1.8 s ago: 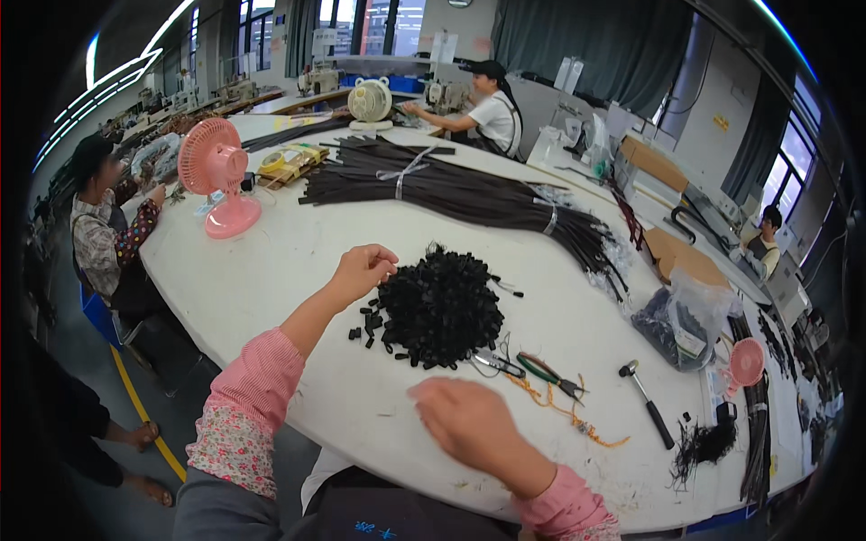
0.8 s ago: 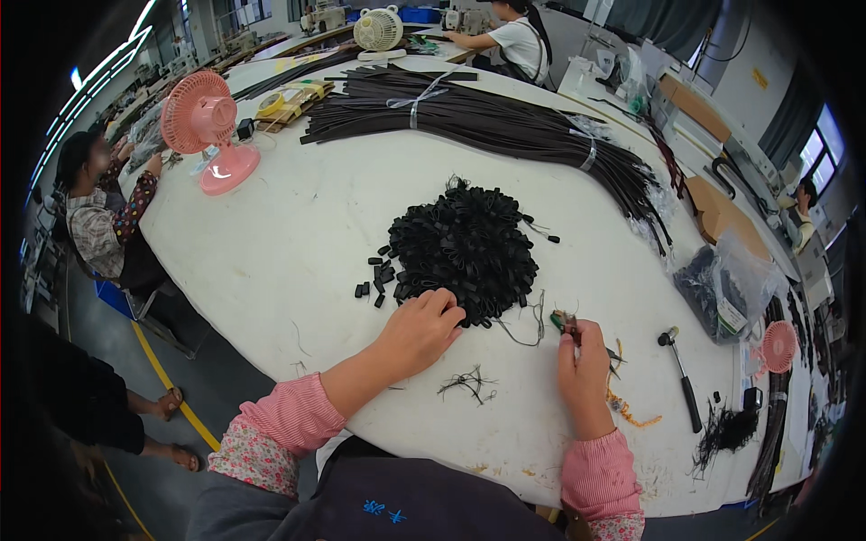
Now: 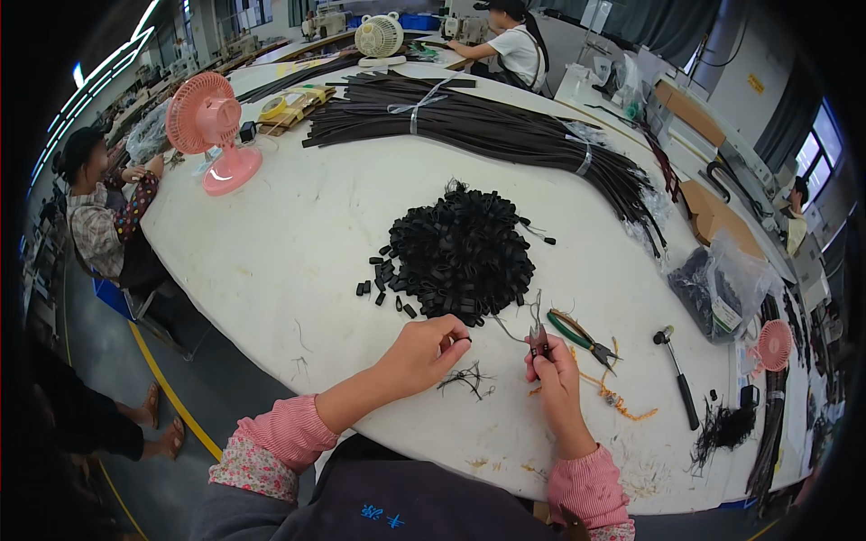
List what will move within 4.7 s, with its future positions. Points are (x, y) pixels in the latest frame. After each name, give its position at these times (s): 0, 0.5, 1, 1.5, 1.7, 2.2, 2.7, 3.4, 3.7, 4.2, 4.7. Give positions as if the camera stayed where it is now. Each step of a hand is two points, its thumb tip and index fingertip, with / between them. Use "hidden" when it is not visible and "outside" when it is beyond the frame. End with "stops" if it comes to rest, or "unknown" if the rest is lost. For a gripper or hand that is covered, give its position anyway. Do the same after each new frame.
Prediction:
metal thread snips: (539, 341) (522, 364) (518, 367) (499, 378) (490, 380) (483, 378) (491, 377) (488, 363) (487, 383) (492, 373) (479, 375)
small black strap loop: (463, 339) (471, 363) (475, 375) (471, 373) (472, 374) (473, 379) (468, 376) (403, 315) (397, 300) stops
small black strap loop: hidden hidden hidden hidden hidden hidden hidden hidden (478, 370) (459, 376) (464, 380)
left hand: (466, 346)/(461, 340) (471, 368)/(472, 361) (472, 389)/(481, 362) (470, 389)/(477, 358) unknown
right hand: (535, 358)/(529, 341) (500, 367)/(506, 349) (507, 374)/(514, 354) (494, 387)/(494, 373) (491, 391)/(491, 377) (487, 391)/(486, 377) (484, 384)/(479, 372) (484, 369)/(490, 349) (482, 390)/(490, 373) (481, 388)/(488, 361) (477, 389)/(483, 376)

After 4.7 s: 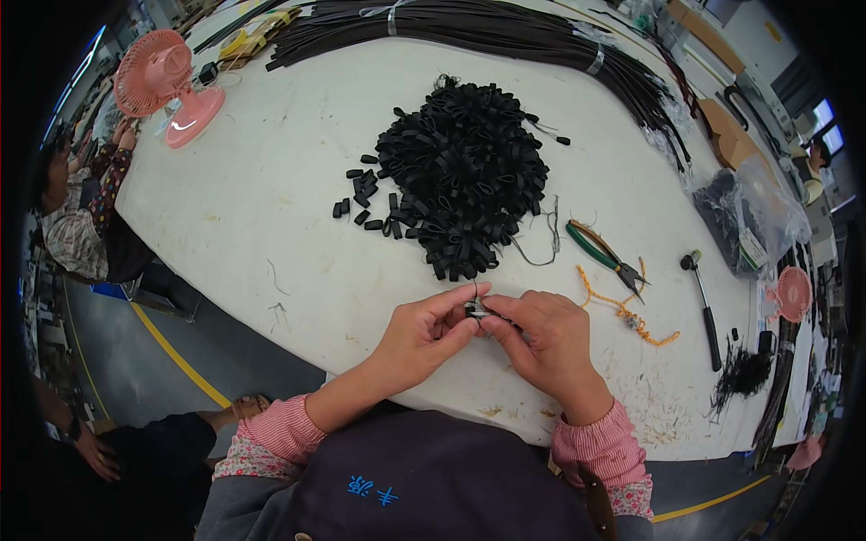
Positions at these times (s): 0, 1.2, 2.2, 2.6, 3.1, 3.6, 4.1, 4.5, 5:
metal thread snips: (490, 312) (498, 320) (505, 290) (473, 339) (516, 306) (486, 310) (503, 310) stops
small black strap loop: (471, 310) (464, 320) (374, 235) stops
left hand: (472, 327)/(484, 285) (457, 319)/(482, 279) (432, 295)/(446, 279) (470, 308)/(484, 298) (461, 303)/(478, 280) (469, 317)/(485, 285) (454, 310)/(480, 276) (451, 312)/(486, 276) (450, 315)/(490, 272)
right hand: (488, 323)/(495, 307) (482, 320)/(477, 313) (502, 299)/(509, 283) (484, 329)/(495, 319) (494, 316)/(504, 289) (493, 316)/(497, 303) (491, 311)/(486, 299) (482, 310)/(472, 301) (482, 308)/(469, 297)

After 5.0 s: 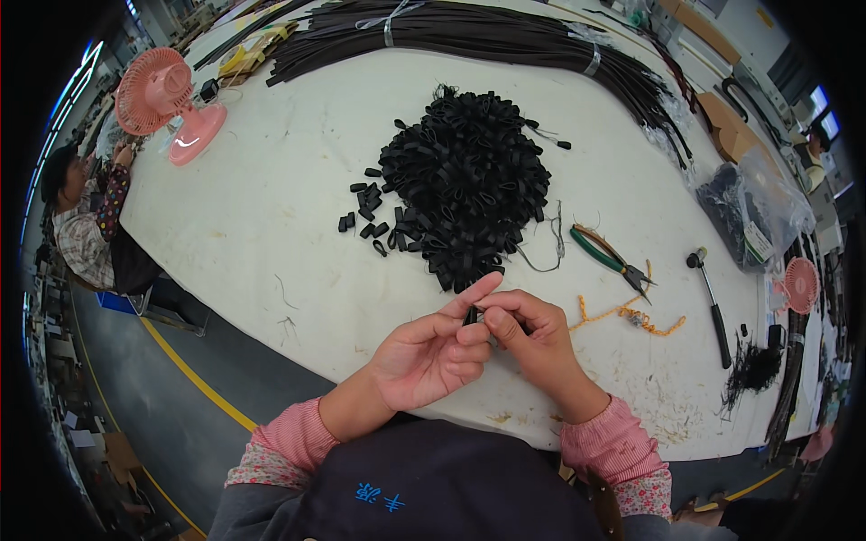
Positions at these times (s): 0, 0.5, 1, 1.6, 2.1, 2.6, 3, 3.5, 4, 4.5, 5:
metal thread snips: (503, 319) (507, 281) (486, 341) (494, 311) (505, 312) (502, 315) (525, 287) (508, 276) (478, 343) (507, 315) (500, 315)
small black strap loop: (471, 316) (397, 248) (404, 254) stops
small black strap loop: hidden hidden (479, 307) (476, 310) (470, 314) (466, 316) (435, 288) (378, 252) stops
left hand: (456, 324)/(494, 280) (395, 264)/(404, 238) (473, 311)/(486, 303) (472, 314)/(481, 285) (463, 313)/(479, 282) (455, 312)/(483, 279) (428, 291)/(448, 264) (430, 285)/(442, 270) (474, 306)/(489, 298) (464, 311)/(486, 289) (460, 310)/(484, 288)
right hand: (487, 316)/(475, 305) (507, 291)/(512, 268) (485, 340)/(493, 319) (496, 319)/(498, 299) (494, 317)/(492, 302) (483, 316)/(475, 302) (500, 293)/(504, 273) (512, 287)/(516, 265) (489, 338)/(498, 316) (499, 322)/(505, 292) (496, 318)/(495, 305)

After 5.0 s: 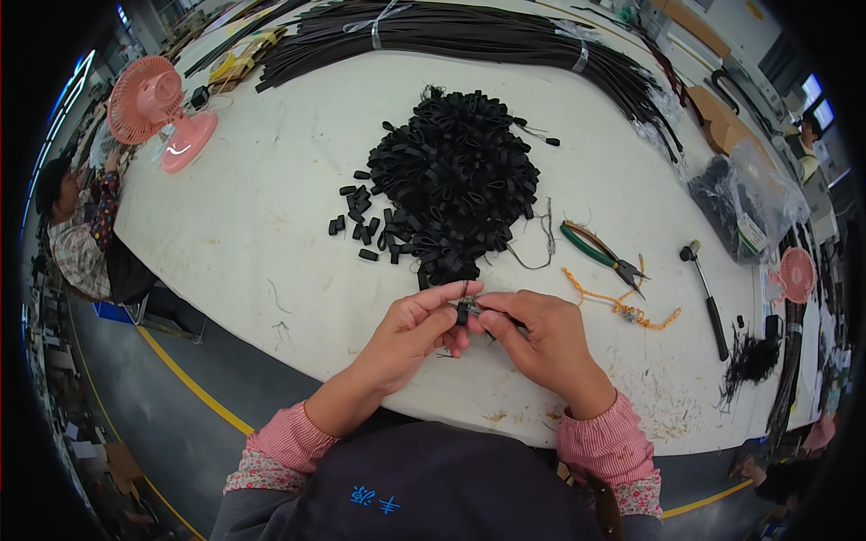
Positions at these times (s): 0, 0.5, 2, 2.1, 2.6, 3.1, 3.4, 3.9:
metal thread snips: (492, 314) (489, 316) (516, 305) (507, 311) (482, 315) (508, 314) (499, 313) (494, 314)
left hand: (452, 310)/(476, 287) (453, 315)/(480, 287) (460, 315)/(473, 275) (461, 316)/(474, 276) (461, 317)/(474, 277) (458, 315)/(479, 276) (473, 327)/(488, 287) (459, 319)/(477, 280)
right hand: (488, 317)/(486, 304) (484, 320)/(483, 305) (494, 313)/(497, 291) (496, 316)/(496, 295) (490, 322)/(488, 306) (491, 311)/(482, 301) (478, 321)/(471, 314) (493, 323)/(493, 302)

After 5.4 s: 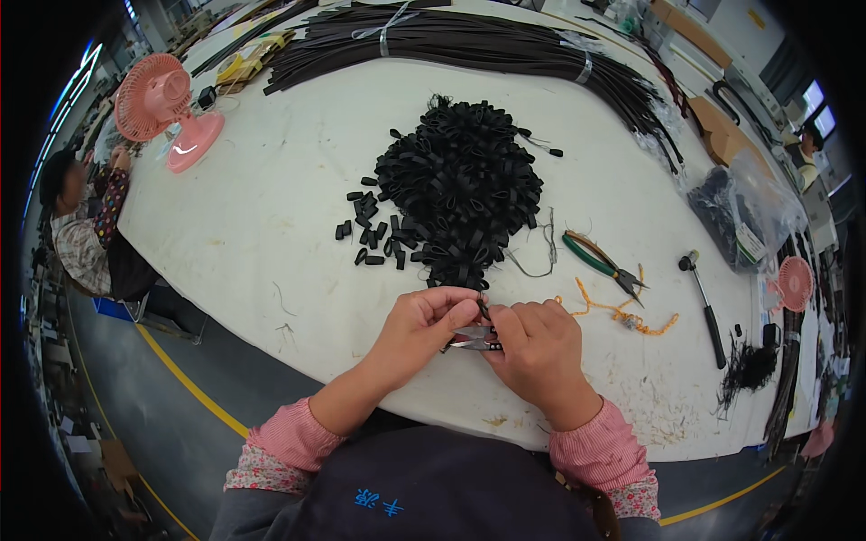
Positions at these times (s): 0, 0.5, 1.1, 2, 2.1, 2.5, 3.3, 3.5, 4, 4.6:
metal thread snips: (476, 338) (497, 331) (482, 307) (498, 312) (498, 313) (508, 285) (474, 348) (492, 342) (485, 310) (492, 311)
small black strap loop: (483, 308) (467, 311) (471, 307) (463, 312) (463, 314) (420, 272) (385, 259) stops
left hand: (469, 307)/(481, 298) (466, 304)/(476, 291) (472, 320)/(481, 285) (452, 313)/(478, 282) (453, 313)/(478, 283) (418, 276)/(428, 250) (474, 306)/(491, 301) (466, 307)/(483, 292) (470, 321)/(482, 284) (471, 323)/(482, 285)
right hand: (486, 338)/(499, 320) (489, 337)/(493, 311) (487, 317)/(491, 300) (484, 311)/(478, 300) (484, 311)/(478, 301) (496, 292)/(505, 272) (492, 332)/(495, 318) (488, 335)/(490, 313) (490, 320)/(495, 303) (493, 316)/(495, 298)

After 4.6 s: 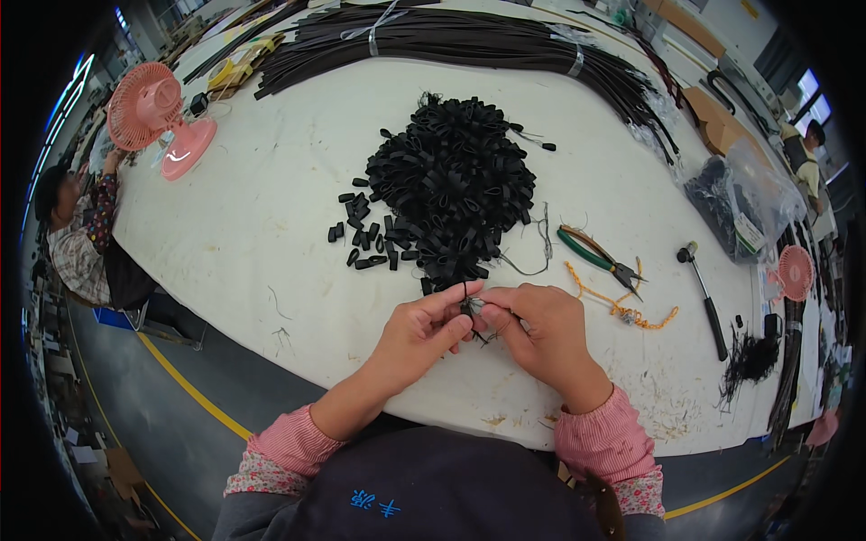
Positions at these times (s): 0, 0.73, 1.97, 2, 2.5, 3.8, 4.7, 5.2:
metal thread snips: (487, 310) (500, 312) (478, 308) (477, 308) (492, 284) (478, 311) (472, 311) (502, 303)
small black strap loop: (467, 308) (462, 302) (458, 312) (458, 312) (386, 257) hidden hidden hidden
left hand: (467, 322)/(477, 283) (451, 310)/(473, 283) (448, 315)/(471, 279) (448, 315)/(471, 279) (387, 268)/(399, 238) (470, 327)/(476, 285) (468, 327)/(475, 285) (461, 320)/(468, 276)
right hand: (488, 314)/(490, 297) (486, 316)/(483, 303) (476, 314)/(475, 298) (475, 314)/(475, 299) (493, 294)/(496, 268) (487, 318)/(487, 303) (483, 322)/(483, 303) (489, 311)/(489, 293)

